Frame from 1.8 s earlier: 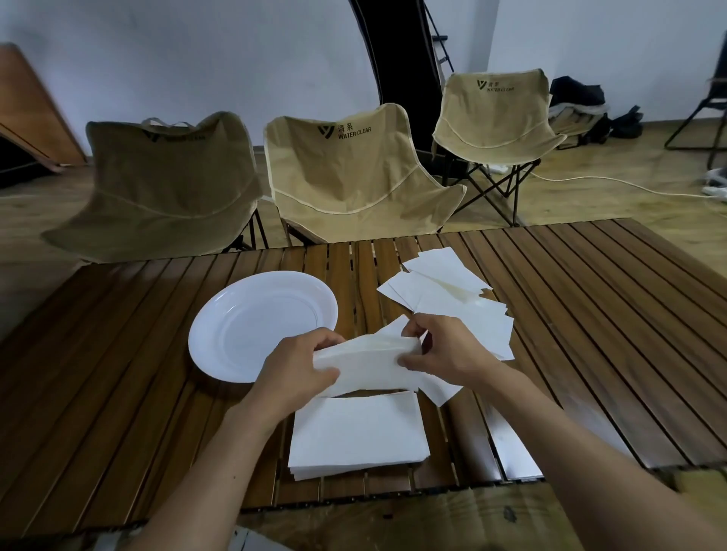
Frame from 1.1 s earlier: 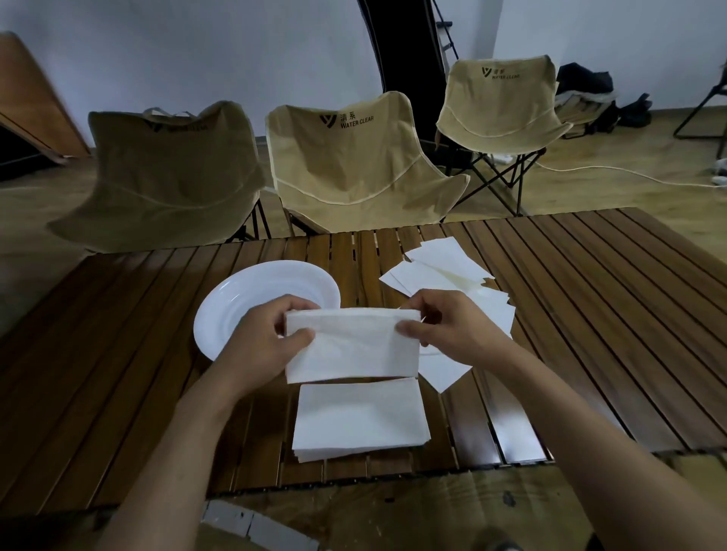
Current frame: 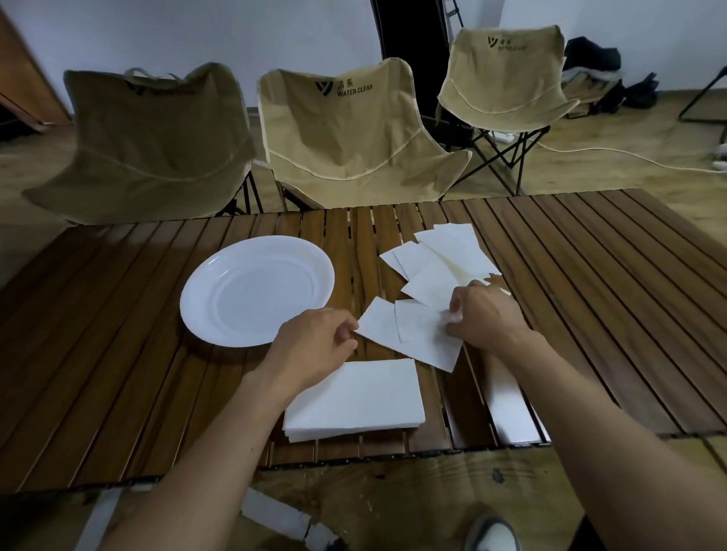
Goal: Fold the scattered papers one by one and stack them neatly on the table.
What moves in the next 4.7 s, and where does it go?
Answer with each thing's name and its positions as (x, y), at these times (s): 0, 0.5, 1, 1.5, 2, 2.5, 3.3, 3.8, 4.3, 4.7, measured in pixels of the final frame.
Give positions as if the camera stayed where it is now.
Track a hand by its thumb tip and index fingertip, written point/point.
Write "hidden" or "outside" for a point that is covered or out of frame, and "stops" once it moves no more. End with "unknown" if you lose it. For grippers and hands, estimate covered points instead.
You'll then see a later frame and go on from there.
white paper napkin: (407, 336) (407, 336) (407, 336) (404, 340) (409, 323) (386, 336) (374, 333) (370, 309) (367, 333) (366, 332)
left hand: (357, 339)/(358, 324) (359, 338)/(361, 326) (357, 339)/(358, 326) (355, 340)/(356, 329) (357, 335)/(354, 292) (344, 340)/(347, 315) (344, 336)/(364, 299) (328, 301)/(327, 284) (334, 336)/(338, 315) (328, 326)/(331, 314)
right hand: (448, 326)/(454, 306) (450, 320)/(461, 307) (461, 295)/(467, 281) (430, 340)/(433, 309) (453, 291)/(462, 299) (408, 344)/(405, 321) (382, 359)/(378, 321) (405, 314)/(410, 297) (405, 340)/(410, 325) (405, 325)/(408, 321)

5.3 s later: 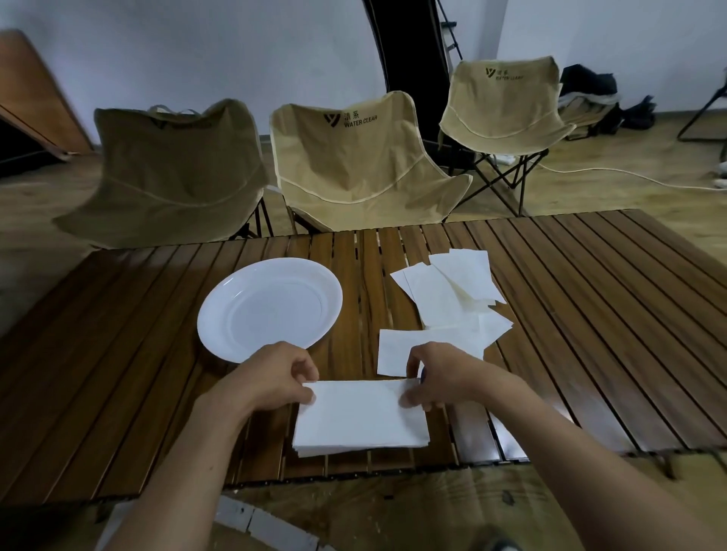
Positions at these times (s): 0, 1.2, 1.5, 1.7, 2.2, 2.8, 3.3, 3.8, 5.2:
small bunch of white paper napkins: (425, 350) (396, 321) (391, 320) (389, 327) (389, 336) (381, 340) (375, 339) (375, 344) (378, 336)
left hand: (316, 400)/(316, 383) (368, 335)/(362, 314) (363, 331)/(359, 317) (352, 336)/(355, 327) (354, 324)/(356, 334) (335, 354)/(323, 356) (340, 337)/(322, 351) (334, 343)/(332, 340) (343, 352)/(338, 331)
right hand: (401, 403)/(406, 380) (463, 300)/(477, 276) (474, 283)/(476, 283) (455, 269)/(454, 276) (421, 313)/(425, 312) (466, 297)/(471, 298) (456, 300)/(470, 292) (437, 278)/(438, 274) (411, 340)/(418, 326)

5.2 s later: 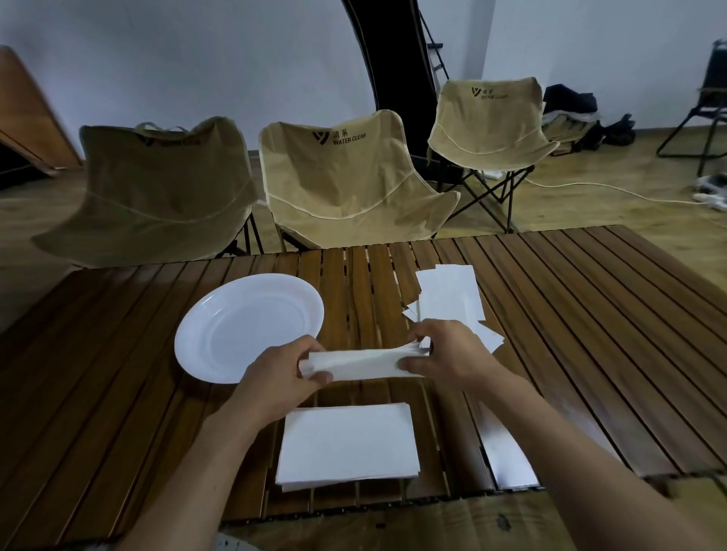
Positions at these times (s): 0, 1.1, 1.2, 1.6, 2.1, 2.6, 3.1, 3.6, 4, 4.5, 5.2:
small bunch of white paper napkins: (363, 364) (369, 373) (368, 372) (364, 355) (342, 445) (361, 421) stops
small bunch of white paper napkins: (445, 310) (445, 310) (445, 310) (445, 310) (445, 310) (445, 310) (445, 310) (442, 334) (442, 331) (369, 363) (373, 364)
left hand: (330, 377)/(324, 355) (334, 379)/(333, 361) (334, 371)/(335, 356) (317, 345)/(320, 337) (293, 425)/(294, 413) (316, 495)/(335, 429) (374, 468)/(362, 403) (363, 368)/(356, 365) (363, 364)/(355, 340) (343, 371)/(335, 351) (352, 381)/(345, 353)
right hand: (399, 363)/(406, 348) (400, 371)/(408, 350) (398, 363)/(407, 347) (401, 348)/(409, 343) (384, 438)/(394, 415) (394, 486)/(369, 415) (381, 381)/(404, 363) (447, 345)/(471, 347) (451, 332)/(461, 327) (401, 360)/(395, 344) (403, 376)/(402, 347)

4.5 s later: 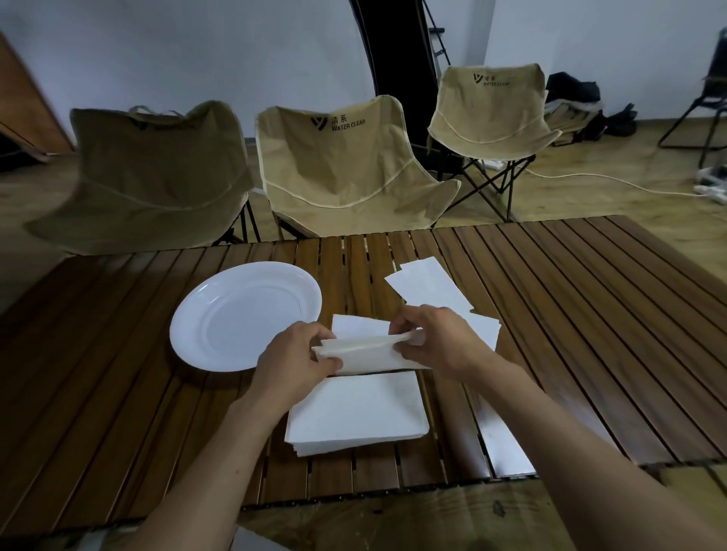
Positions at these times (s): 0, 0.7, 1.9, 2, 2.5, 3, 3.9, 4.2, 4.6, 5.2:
small bunch of white paper napkins: (367, 351) (371, 351) (376, 349) (377, 351) (371, 349) (368, 353) (367, 350) (368, 350) (367, 349) (356, 404)
left hand: (340, 360)/(333, 339) (349, 369)/(343, 341) (345, 364)/(336, 339) (345, 370)/(339, 352) (343, 359)/(340, 338) (342, 356)/(339, 340) (331, 356)/(333, 329) (332, 355)/(333, 326) (331, 349)/(332, 326) (308, 395)/(301, 384)
right hand: (399, 349)/(394, 333) (402, 364)/(401, 335) (415, 371)/(415, 336) (414, 367)/(416, 315) (415, 348)/(413, 334) (405, 357)/(403, 336) (402, 348)/(403, 329) (398, 347)/(402, 330) (401, 344)/(403, 331) (398, 387)/(409, 372)

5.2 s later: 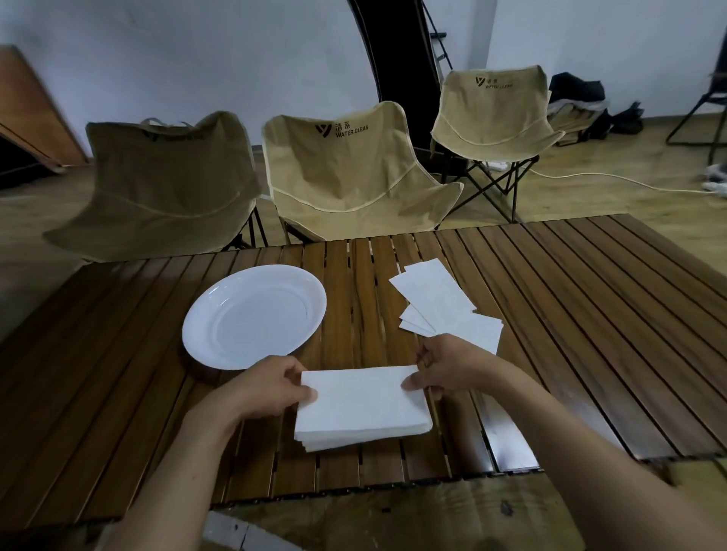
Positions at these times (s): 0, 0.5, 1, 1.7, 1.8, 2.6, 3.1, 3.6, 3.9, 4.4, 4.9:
small bunch of white paper napkins: (438, 301) (433, 299) (419, 308) (388, 332) (386, 332) (365, 330) (377, 334) (379, 337) stops
left hand: (316, 392)/(309, 382) (341, 356)/(336, 349) (349, 340)/(348, 337) (364, 344)/(338, 277) (360, 339)/(351, 289) (335, 328)/(331, 289) (354, 323)/(350, 279) (359, 320)/(373, 301) (372, 315)/(368, 322) (358, 341)/(363, 316) (349, 343)/(351, 325)
right hand: (402, 384)/(413, 370) (434, 311)/(445, 310) (438, 320)/(441, 303) (418, 336)/(399, 310) (415, 339)/(393, 311) (474, 334)/(482, 333) (407, 333)/(407, 324) (412, 337)/(407, 326) (410, 333)/(402, 313) (409, 341)/(409, 303) (421, 343)/(426, 323)

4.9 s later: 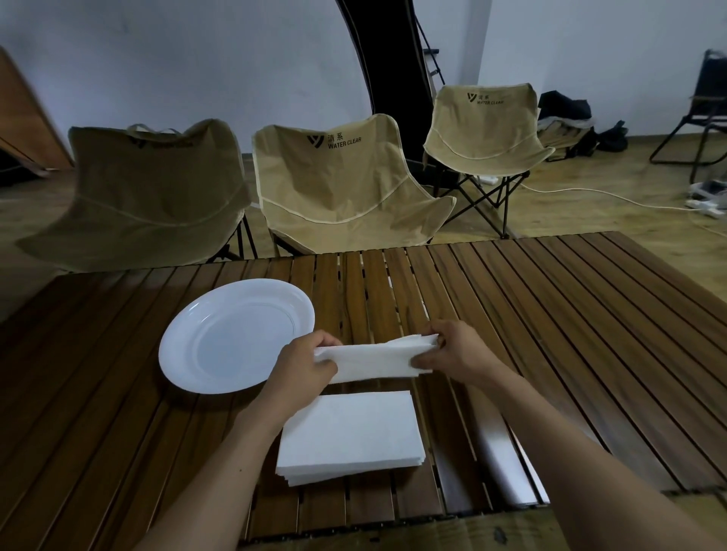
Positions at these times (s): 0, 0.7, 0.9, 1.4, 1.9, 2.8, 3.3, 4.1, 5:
small bunch of white paper napkins: (375, 359) (374, 353) (375, 356) (369, 360) (367, 361) (368, 360) (369, 362) (346, 424) (345, 420)
left hand: (338, 366)/(340, 346) (343, 358)/(344, 331) (342, 376)/(344, 344) (340, 362)/(341, 334) (339, 360)/(342, 333) (341, 355)/(351, 331) (336, 360)/(344, 340) (298, 416)/(289, 384) (319, 437)/(299, 429)
right hand: (413, 366)/(419, 344) (403, 353)/(413, 327) (411, 368)/(423, 335) (405, 352)/(413, 318) (397, 362)/(401, 338) (393, 355)/(396, 338) (398, 354)/(398, 335) (391, 414)/(406, 395) (373, 422)/(400, 410)

